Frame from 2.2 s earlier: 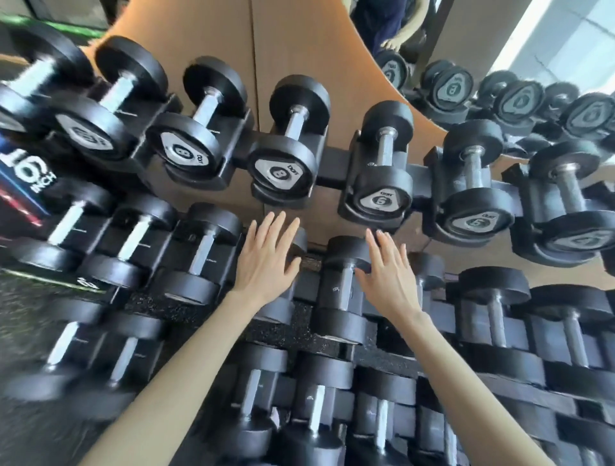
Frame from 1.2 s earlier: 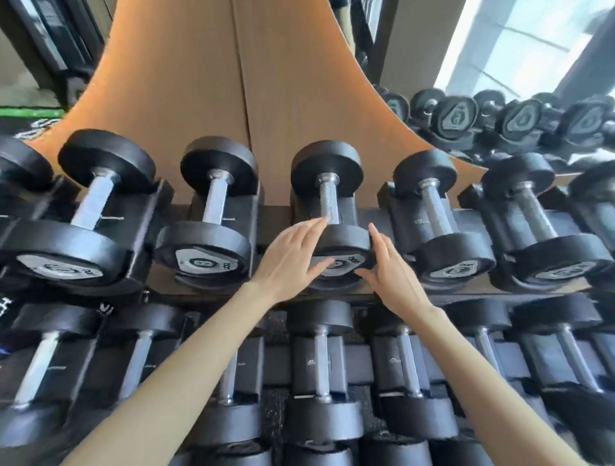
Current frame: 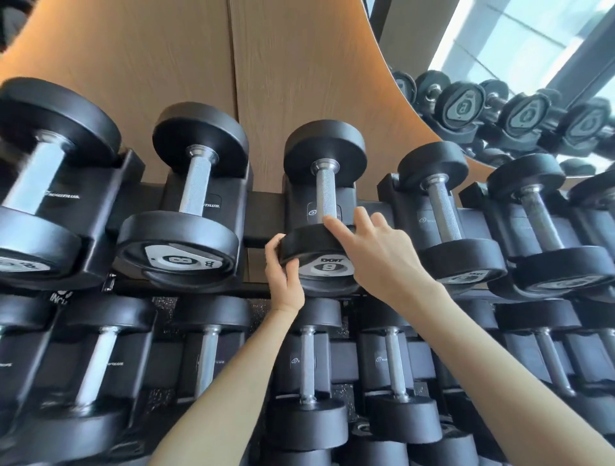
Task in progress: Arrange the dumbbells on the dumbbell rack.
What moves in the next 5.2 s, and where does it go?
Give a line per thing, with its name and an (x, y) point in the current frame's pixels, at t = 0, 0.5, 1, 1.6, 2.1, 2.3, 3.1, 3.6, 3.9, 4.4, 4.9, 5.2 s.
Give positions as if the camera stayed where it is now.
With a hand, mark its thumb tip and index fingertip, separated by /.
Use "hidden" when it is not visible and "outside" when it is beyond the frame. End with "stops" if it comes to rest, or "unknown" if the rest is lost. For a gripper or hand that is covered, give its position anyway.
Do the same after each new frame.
left hand: (293, 257)/(287, 233) (263, 306)/(256, 273) (149, 299)/(145, 252) (196, 246)/(198, 207) (176, 233)/(170, 203) (138, 232)/(135, 211) (158, 234)/(153, 211) (139, 240)/(142, 223) (83, 325)/(72, 271) outside outside outside
right hand: (361, 246)/(329, 204) (350, 274)/(352, 223) (280, 309)/(285, 265) (214, 270)/(240, 227) (199, 256)/(220, 229) (178, 251)/(208, 223) (188, 258)/(192, 198) (180, 248)/(173, 185) (160, 321)/(184, 260) outside outside outside/(10, 288)

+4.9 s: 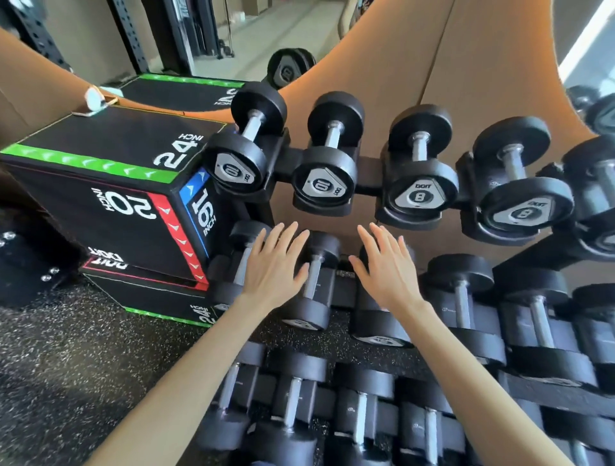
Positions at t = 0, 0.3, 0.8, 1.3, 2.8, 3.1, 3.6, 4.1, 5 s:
left hand: (303, 264)/(300, 237) (301, 205)/(306, 180) (341, 170)/(345, 151) (329, 164)/(326, 141) (304, 164)/(301, 150) (302, 172)/(299, 158) (290, 186)/(287, 168) (226, 200)/(227, 179) (189, 177)/(200, 153)
right hand: (354, 257)/(364, 228) (338, 216)/(354, 193) (344, 199)/(360, 174) (334, 195)/(349, 171) (328, 183)/(338, 150) (331, 181)/(335, 142) (323, 182)/(336, 149) (283, 217)/(295, 189) (229, 199)/(246, 171)

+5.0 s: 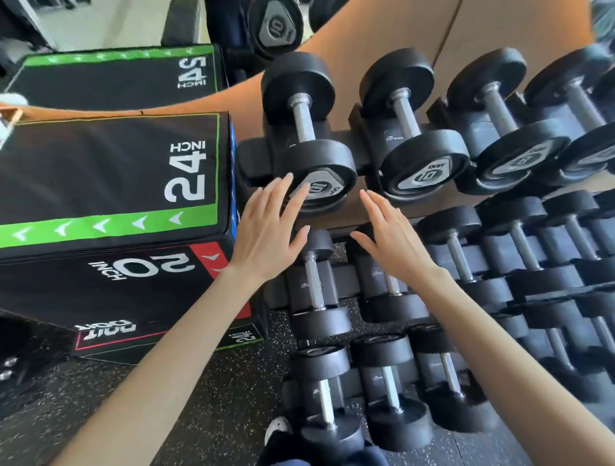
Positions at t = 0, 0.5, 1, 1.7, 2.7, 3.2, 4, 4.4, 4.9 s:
left hand: (303, 223)/(301, 184) (345, 167)/(332, 135) (340, 166)/(323, 140) (319, 164)/(300, 147) (301, 160)/(282, 153) (306, 173)/(290, 154) (286, 171)/(276, 155) (292, 175)/(283, 163) (303, 169)/(293, 153)
right hand: (354, 232)/(363, 190) (350, 190)/(353, 147) (336, 195)/(340, 159) (344, 184)/(341, 144) (330, 178)/(327, 138) (325, 170)/(333, 135) (313, 170)/(332, 147) (316, 172)/(333, 142) (325, 169)/(338, 149)

